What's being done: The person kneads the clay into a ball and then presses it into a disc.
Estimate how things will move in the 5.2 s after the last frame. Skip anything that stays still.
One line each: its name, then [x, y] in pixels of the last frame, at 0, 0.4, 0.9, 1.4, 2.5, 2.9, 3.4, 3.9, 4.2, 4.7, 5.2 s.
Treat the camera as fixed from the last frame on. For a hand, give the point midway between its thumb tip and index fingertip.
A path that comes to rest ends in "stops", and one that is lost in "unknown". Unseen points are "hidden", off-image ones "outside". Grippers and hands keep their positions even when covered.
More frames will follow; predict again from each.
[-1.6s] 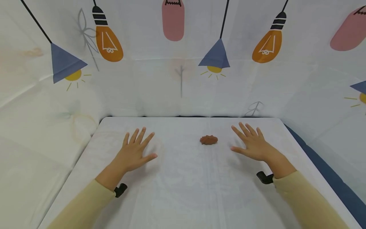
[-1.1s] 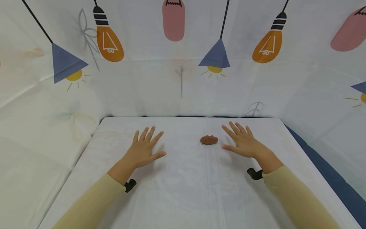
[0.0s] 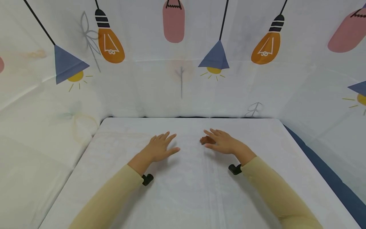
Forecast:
brown clay lump: [208, 141] [208, 141] [207, 140] [206, 132] [192, 134] [186, 139] [181, 140] [183, 144] [184, 144] [185, 146] [187, 147]
left hand: [178, 142] [180, 142] [182, 141] [188, 136] [183, 121] [178, 123] [178, 124] [180, 124] [181, 125] unknown
right hand: [206, 139] [205, 140] [206, 142] [204, 134] [192, 135] [185, 142] [181, 141] [193, 122] [188, 118] [177, 130] [179, 133]

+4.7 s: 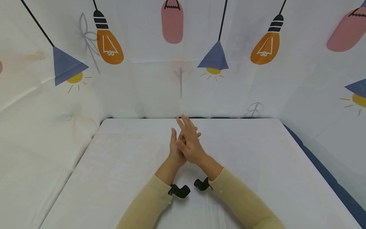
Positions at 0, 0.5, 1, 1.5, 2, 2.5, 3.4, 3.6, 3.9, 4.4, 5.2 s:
brown clay lump: [185, 146] [187, 148] [189, 150] [185, 150] [187, 150] [190, 148] [189, 148] [190, 147] [194, 145] [188, 147] [192, 147]
right hand: [177, 130] [179, 133] [192, 123] [186, 132] [195, 127] [196, 122] [194, 127] [198, 125] [203, 118] [189, 127] [196, 123]

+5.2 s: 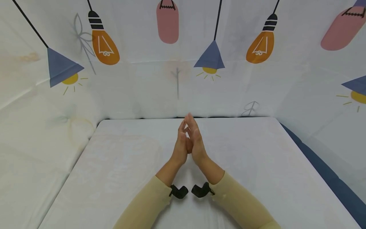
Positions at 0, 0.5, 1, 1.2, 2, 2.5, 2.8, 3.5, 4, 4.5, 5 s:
left hand: [183, 125] [185, 129] [177, 124] [177, 123] [187, 128] [183, 126] [175, 122] [186, 127] [188, 129] [183, 123] [175, 121]
right hand: [194, 121] [195, 116] [185, 125] [186, 126] [196, 114] [189, 119] [185, 125] [197, 118] [200, 112] [189, 119] [182, 127]

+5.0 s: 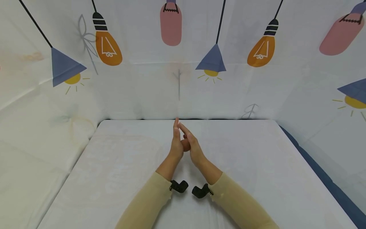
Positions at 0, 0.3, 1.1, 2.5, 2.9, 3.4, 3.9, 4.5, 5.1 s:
brown clay lump: [185, 145] [187, 144] [193, 142] [192, 143] [195, 142] [191, 143] [187, 144] [192, 143] [194, 143]
left hand: [176, 122] [180, 123] [190, 129] [187, 125] [191, 130] [183, 124] [175, 121] [187, 126] [187, 127]
right hand: [184, 128] [188, 127] [200, 113] [195, 120] [201, 115] [190, 121] [188, 128] [199, 118] [198, 118]

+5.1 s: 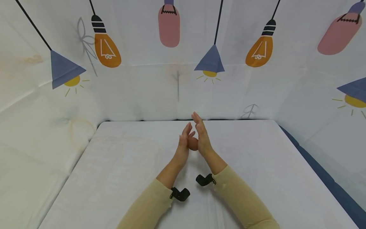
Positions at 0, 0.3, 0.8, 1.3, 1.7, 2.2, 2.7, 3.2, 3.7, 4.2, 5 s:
left hand: [186, 128] [184, 126] [181, 123] [187, 129] [191, 131] [180, 124] [188, 129] [189, 131] [182, 127] [183, 126] [190, 130]
right hand: [197, 119] [194, 122] [192, 130] [204, 121] [199, 118] [189, 128] [199, 122] [199, 119] [190, 126] [191, 128] [196, 121]

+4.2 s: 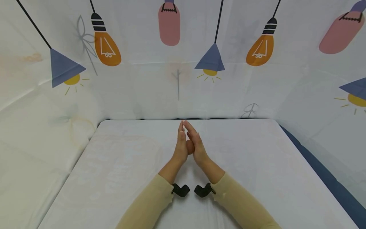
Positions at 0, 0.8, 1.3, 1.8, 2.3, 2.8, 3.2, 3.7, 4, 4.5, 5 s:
left hand: [183, 125] [189, 129] [182, 126] [184, 127] [189, 130] [179, 127] [175, 125] [187, 129] [187, 129] [181, 126] [179, 127]
right hand: [191, 127] [196, 120] [189, 126] [196, 123] [198, 118] [185, 128] [187, 128] [195, 119] [194, 119] [185, 127] [190, 126]

